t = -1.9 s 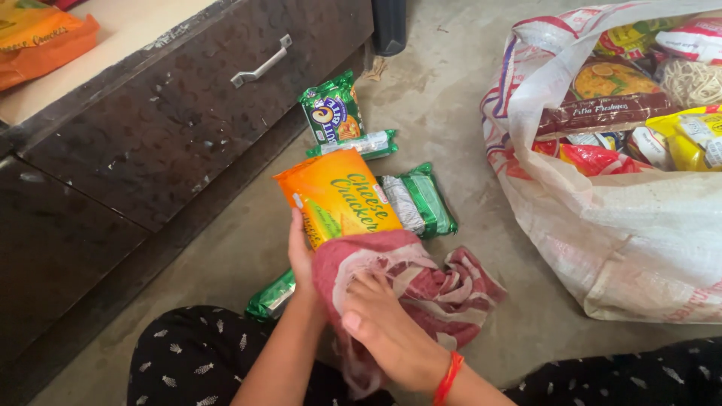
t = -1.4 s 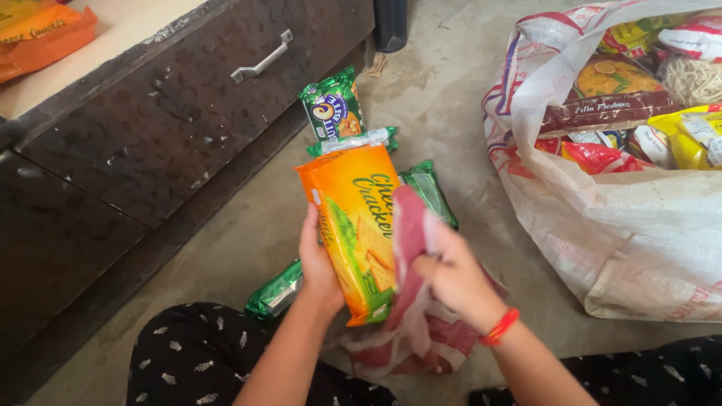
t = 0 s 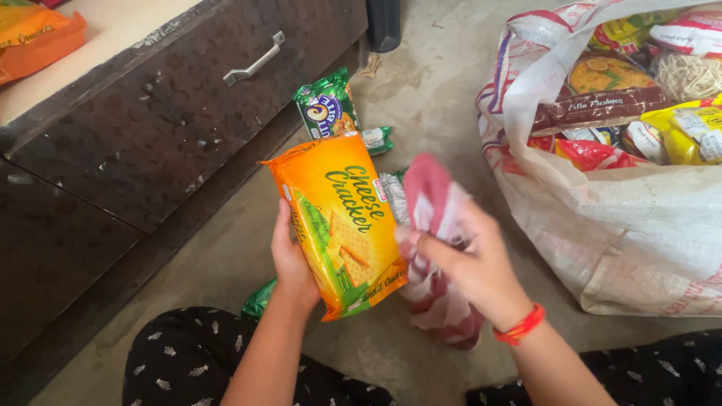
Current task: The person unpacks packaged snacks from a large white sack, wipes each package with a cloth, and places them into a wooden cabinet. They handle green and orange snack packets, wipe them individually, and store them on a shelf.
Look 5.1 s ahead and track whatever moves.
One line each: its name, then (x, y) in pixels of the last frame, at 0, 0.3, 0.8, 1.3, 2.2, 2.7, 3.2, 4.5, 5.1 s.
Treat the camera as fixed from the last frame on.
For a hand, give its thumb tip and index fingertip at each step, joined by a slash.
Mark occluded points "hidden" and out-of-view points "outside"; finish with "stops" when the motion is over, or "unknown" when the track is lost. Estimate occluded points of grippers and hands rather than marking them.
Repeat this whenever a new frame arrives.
orange Cheese Cracker packet: (341, 223) (357, 229) (333, 229) (369, 247) (387, 274) (386, 271) (363, 239) (365, 204) (357, 253)
red and white striped cloth: (438, 254) (436, 271) (426, 259) (441, 260) (437, 263) (435, 256) (450, 261) (457, 274) (426, 281)
left hand: (281, 198)/(332, 183) (296, 201)/(355, 193) (275, 207)/(323, 187) (322, 207)/(375, 209) (370, 228)/(407, 242) (366, 225)/(403, 236) (307, 205)/(360, 199) (337, 208)/(331, 190) (350, 219)/(377, 248)
right hand: (416, 241)/(421, 192) (438, 254)/(419, 235) (391, 292)/(362, 272) (385, 290)/(368, 277) (435, 251)/(408, 205) (439, 250)/(419, 211) (414, 268)/(387, 243) (367, 273)/(390, 209) (411, 257)/(416, 227)

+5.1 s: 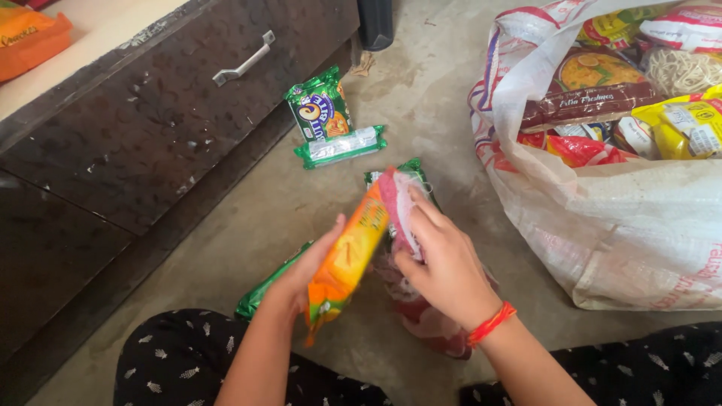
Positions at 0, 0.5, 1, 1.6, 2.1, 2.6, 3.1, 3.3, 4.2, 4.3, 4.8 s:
orange Cheese Cracker packet: (350, 250) (335, 246) (333, 239) (335, 240) (342, 259) (333, 254) (322, 242) (320, 229) (306, 221) stops
red and white striped cloth: (417, 276) (446, 270) (443, 274) (449, 272) (425, 292) (451, 282) (441, 279) (441, 280) (446, 281) (458, 278) (461, 279)
left hand: (342, 217)/(370, 245) (344, 234)/(358, 235) (346, 257)/(347, 219) (324, 221)/(350, 229) (346, 231)/(374, 245) (339, 242)/(359, 249) (307, 213)/(339, 225) (292, 206)/(327, 207) (236, 211)/(279, 184) (242, 211)/(284, 184) (245, 209)/(291, 183)
right hand: (401, 253)/(406, 223) (385, 275)/(371, 253) (359, 303)/(342, 287) (376, 289)/(356, 268) (420, 255)/(405, 212) (394, 271)/(371, 221) (352, 309)/(330, 245) (331, 293)/(343, 224) (398, 250)/(398, 193) (382, 280)/(364, 229) (394, 276)/(371, 228)

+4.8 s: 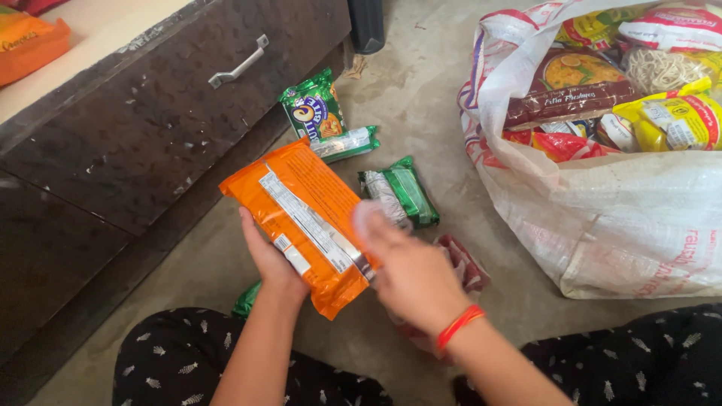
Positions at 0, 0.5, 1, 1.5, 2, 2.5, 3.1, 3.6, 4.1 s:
orange Cheese Cracker packet: (305, 223) (319, 216) (324, 224) (308, 229) (311, 220) (360, 256) (378, 271) (367, 250) (376, 267)
red and white striped cloth: (451, 273) (441, 282) (443, 272) (433, 289) (435, 276) (427, 282) (446, 274) (435, 283) (425, 290)
left hand: (240, 211)/(284, 184) (250, 212)/(294, 188) (269, 205)/(324, 191) (244, 204)/(299, 180) (246, 207)/(292, 187) (313, 207)/(366, 211) (342, 219)/(383, 222) (322, 209)/(386, 224) (351, 222)/(399, 233)
right hand: (387, 272)/(363, 226) (342, 307)/(313, 269) (324, 298)/(336, 231) (352, 275)/(363, 223) (313, 342)/(307, 283) (380, 242)/(389, 194) (354, 261)/(360, 208) (312, 327)/(315, 263) (371, 243)/(391, 194)

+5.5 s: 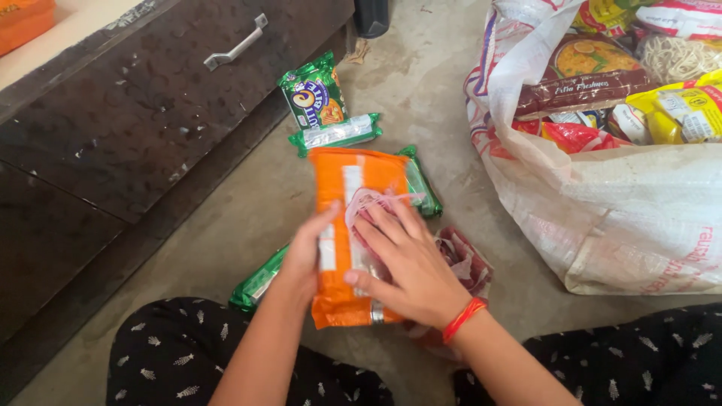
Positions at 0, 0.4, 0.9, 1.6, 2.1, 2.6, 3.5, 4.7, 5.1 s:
orange Cheese Cracker packet: (359, 237) (323, 217) (356, 233) (296, 187) (191, 117) outside outside outside outside
red and white striped cloth: (451, 271) (445, 280) (453, 276) (427, 291) (427, 291) hidden hidden hidden hidden
left hand: (335, 205)/(358, 204) (294, 193)/(317, 185) (320, 204)/(344, 206) (249, 175)/(269, 162) (153, 134)/(191, 108) (35, 14)/(121, 41) (155, 51)/(154, 13) (161, 59)/(153, 6) (164, 65)/outside
right hand: (351, 278)/(362, 221) (374, 248)/(379, 206) (387, 223)/(402, 182) (391, 204)/(409, 177) (239, 131)/(234, 104) outside outside (17, 54)/outside (6, 57)/outside

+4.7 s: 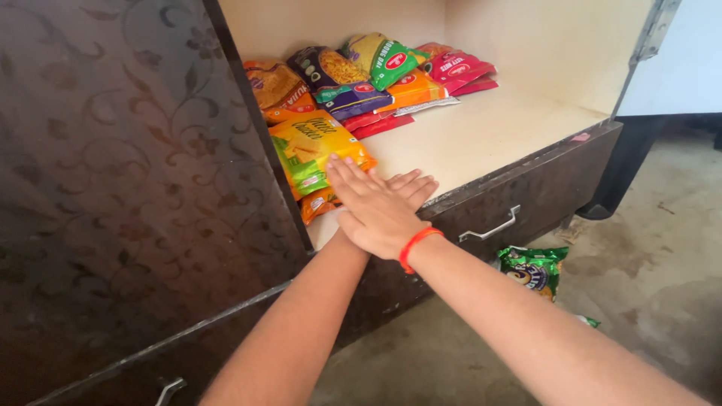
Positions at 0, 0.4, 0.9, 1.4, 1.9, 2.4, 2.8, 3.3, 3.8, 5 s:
left hand: (420, 221)/(435, 182) (422, 228)/(432, 177) (411, 220)/(424, 184) (340, 152)/(344, 120) (333, 157)/(342, 123) (332, 151)/(340, 119) (331, 158)/(339, 123) (358, 167)/(354, 120) (394, 207)/(372, 180) (512, 318)/(491, 298)
right hand: (346, 216)/(331, 164) (337, 215)/(328, 163) (399, 253)/(404, 202) (408, 258)/(412, 212) (431, 271)/(432, 231) (424, 283)/(425, 242) (439, 290)/(440, 249) (440, 298)/(441, 257) (451, 312)/(453, 271) outside/(630, 348)

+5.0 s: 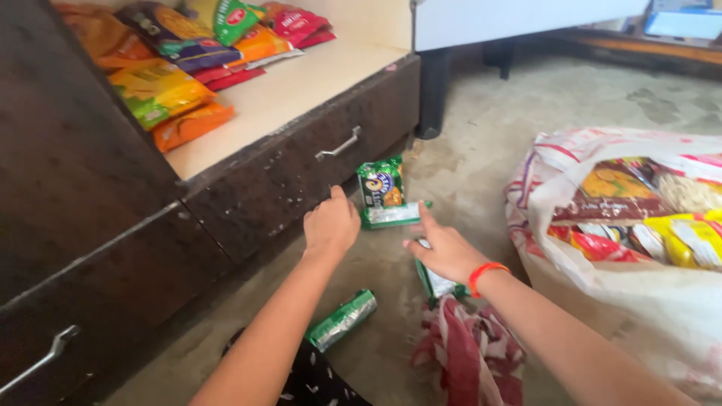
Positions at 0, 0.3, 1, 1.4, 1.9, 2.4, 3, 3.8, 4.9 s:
green Butter Bite packet: (381, 184) (381, 184) (381, 184) (381, 184) (381, 184) (387, 172) (395, 178) (426, 217) (434, 325)
slim green and silver biscuit packet: (394, 214) (394, 214) (394, 214) (394, 214) (394, 214) (404, 207) (399, 212) (438, 230) (415, 239)
left hand: (352, 206)/(337, 199) (368, 260)/(363, 249) (401, 310)/(391, 293) (410, 283)/(394, 261) (402, 247)/(387, 215) (398, 228)/(386, 179) (388, 192)/(376, 153) (414, 230)/(397, 203) (397, 280)/(443, 294)
right hand: (407, 243)/(425, 200) (461, 295)/(477, 249) (459, 334)/(458, 317) (462, 322)/(461, 303) (434, 297)/(441, 265) (434, 293)/(441, 262) (435, 292)/(442, 263) (448, 308)/(455, 274) (466, 330)/(465, 289)

